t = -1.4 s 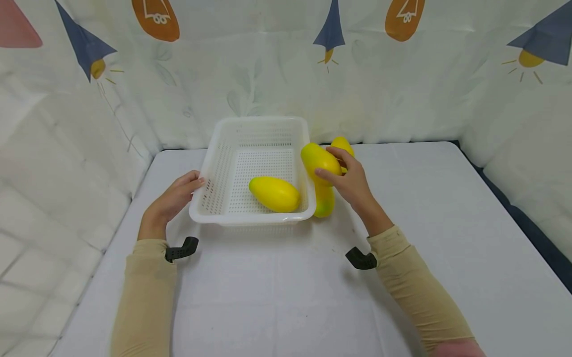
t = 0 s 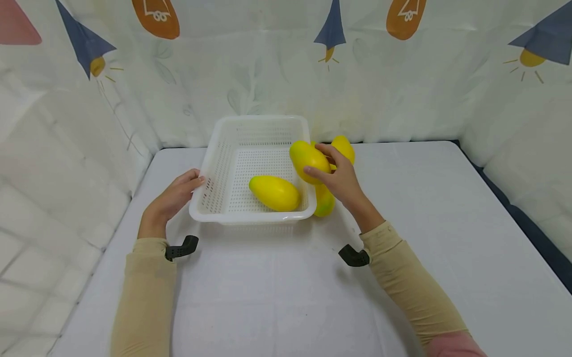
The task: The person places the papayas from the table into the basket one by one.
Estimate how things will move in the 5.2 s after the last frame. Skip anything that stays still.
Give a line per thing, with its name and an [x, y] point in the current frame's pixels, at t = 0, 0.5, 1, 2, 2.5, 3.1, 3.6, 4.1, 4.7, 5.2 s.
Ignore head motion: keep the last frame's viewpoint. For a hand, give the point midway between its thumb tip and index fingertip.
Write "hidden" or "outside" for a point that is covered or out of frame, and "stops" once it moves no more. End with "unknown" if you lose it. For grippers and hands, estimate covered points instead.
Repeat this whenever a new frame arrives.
small yellow papaya: [309, 162] [307, 162] [306, 162] [240, 156] stops
right hand: [303, 156] [301, 156] [301, 157] [308, 160] [313, 163] [317, 168] unknown

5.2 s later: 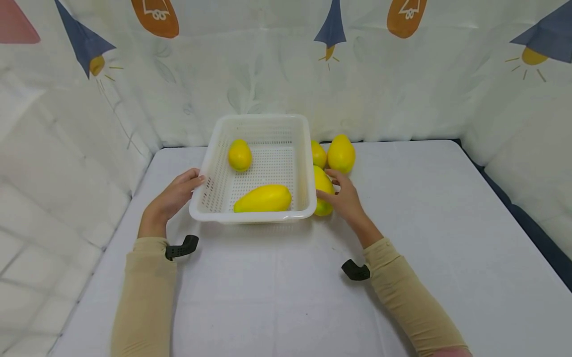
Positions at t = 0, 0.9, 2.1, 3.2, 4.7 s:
large yellow papaya with green tip: [323, 191] [325, 191] [329, 187] [331, 182] [330, 167]
right hand: [312, 180] [312, 183] [320, 179] [324, 174] [328, 158]

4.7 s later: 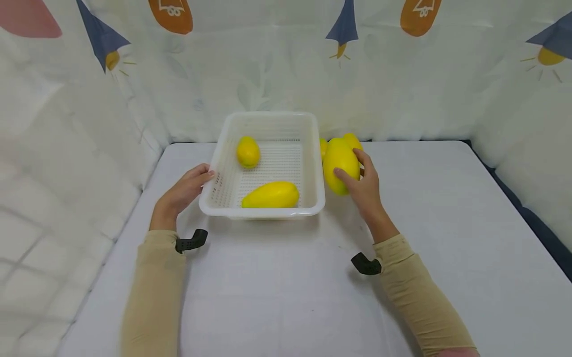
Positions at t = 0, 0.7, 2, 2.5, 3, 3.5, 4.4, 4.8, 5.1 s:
large yellow papaya with green tip: [341, 166] [337, 155] [314, 154] [309, 154] [308, 154] [291, 168] [268, 163] stops
right hand: [338, 157] [334, 143] [308, 145] [303, 145] [301, 146] [301, 148] [324, 144] [329, 145] [332, 146]

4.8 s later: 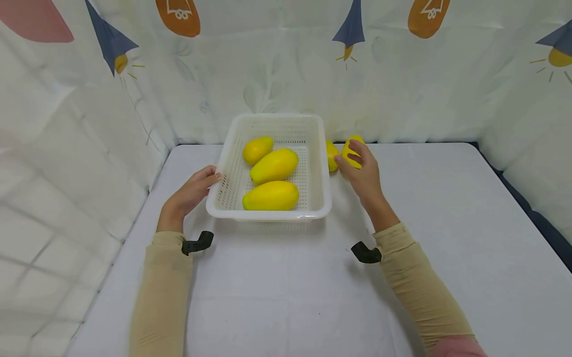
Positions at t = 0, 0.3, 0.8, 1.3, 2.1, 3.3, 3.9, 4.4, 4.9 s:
right hand: [336, 147] [338, 148] [343, 150] [344, 151] [348, 150] [359, 152] stops

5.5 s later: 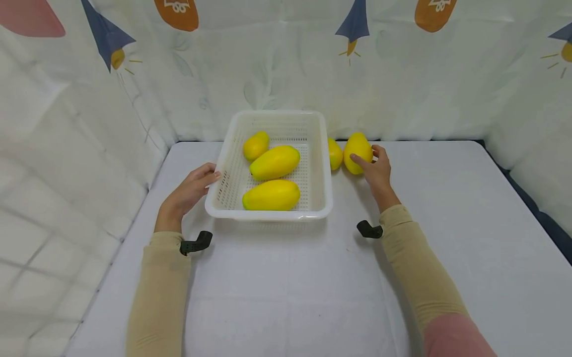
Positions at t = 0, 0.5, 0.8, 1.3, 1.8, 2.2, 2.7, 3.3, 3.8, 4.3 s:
large plump yellow papaya: [358, 154] [358, 153] [358, 153] [363, 150] [363, 148] [362, 145] [361, 144] [357, 141] [353, 138] [345, 137]
right hand: [357, 148] [356, 149] [357, 149] [362, 146] [362, 143] [361, 142] [361, 141] [356, 137] [351, 135] [344, 133]

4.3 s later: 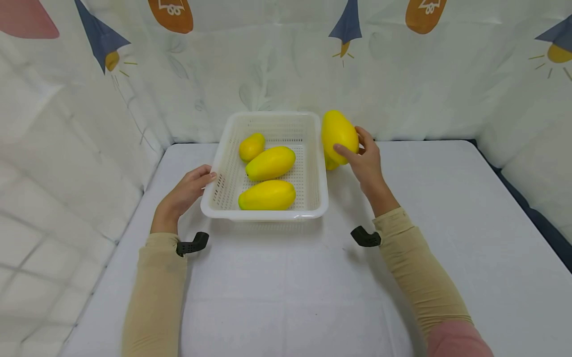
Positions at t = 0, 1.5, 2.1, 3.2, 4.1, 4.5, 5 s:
large plump yellow papaya: [340, 137] [325, 134] [322, 134] [296, 151] [291, 156] stops
right hand: [338, 133] [323, 130] [320, 129] [324, 131] [331, 141] [332, 144] [329, 148]

